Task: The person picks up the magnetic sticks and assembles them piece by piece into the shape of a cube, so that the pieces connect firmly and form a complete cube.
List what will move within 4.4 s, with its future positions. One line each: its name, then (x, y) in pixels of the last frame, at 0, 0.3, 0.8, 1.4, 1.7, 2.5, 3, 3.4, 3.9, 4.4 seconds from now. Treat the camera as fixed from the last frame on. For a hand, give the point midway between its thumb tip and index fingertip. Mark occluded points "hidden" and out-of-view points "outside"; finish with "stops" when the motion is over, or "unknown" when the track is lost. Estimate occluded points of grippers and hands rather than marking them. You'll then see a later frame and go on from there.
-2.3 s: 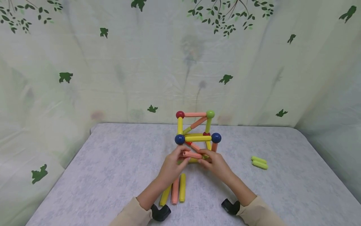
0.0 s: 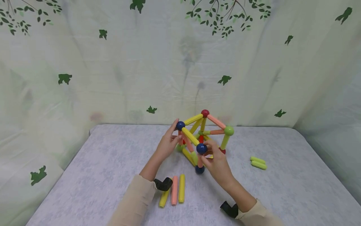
long yellow magnetic stick: (182, 189) (182, 189) (182, 189) (182, 189) (182, 189) (188, 192) (193, 155) (200, 142) stops
left hand: (175, 127) (174, 128) (195, 148) (181, 140) (180, 140) (180, 140) (179, 140) (179, 140) (177, 140) (165, 171)
right hand: (196, 150) (212, 139) (220, 134) (212, 144) (209, 151) (182, 190) (191, 159) (197, 145) (200, 145) (241, 158)

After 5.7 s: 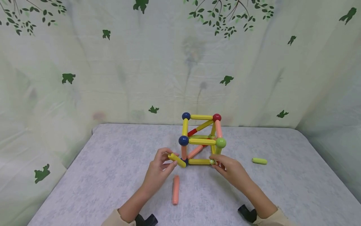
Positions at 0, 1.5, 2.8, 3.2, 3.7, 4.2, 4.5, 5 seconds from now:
long yellow magnetic stick: (177, 160) (194, 163) (197, 151) stops
long pink magnetic stick: (176, 190) (176, 190) (176, 190) (176, 190) (176, 190) (175, 191) (174, 187) (179, 168)
short green magnetic stick: (260, 161) (260, 161) (260, 161) (260, 161) (260, 161) (260, 161) (259, 165) (235, 136)
left hand: (170, 158) (193, 160) (183, 143) (184, 142) (176, 154) (176, 185) (175, 179) (179, 159)
right hand: (206, 163) (199, 161) (195, 155) (196, 154) (207, 162) (245, 160) (249, 163) (228, 133)

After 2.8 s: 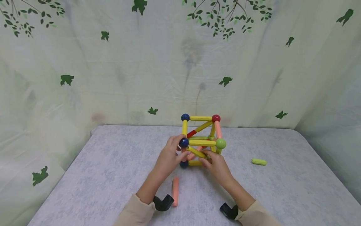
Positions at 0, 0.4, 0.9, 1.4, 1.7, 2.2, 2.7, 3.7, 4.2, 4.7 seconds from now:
long pink magnetic stick: (175, 191) (175, 191) (175, 191) (175, 193) (173, 189) (178, 169) (185, 130) (192, 122) (198, 121) (196, 119)
short green magnetic stick: (259, 162) (259, 162) (259, 162) (259, 162) (258, 166) (234, 137) (217, 132) (213, 134) stops
left hand: (182, 145) (183, 144) (175, 156) (175, 187) (174, 180) (178, 160) (180, 126) (190, 121) (189, 114) (184, 114)
right hand: (194, 156) (195, 155) (206, 164) (244, 161) (248, 164) (227, 134) (209, 130) (204, 134) (203, 135) (195, 123)

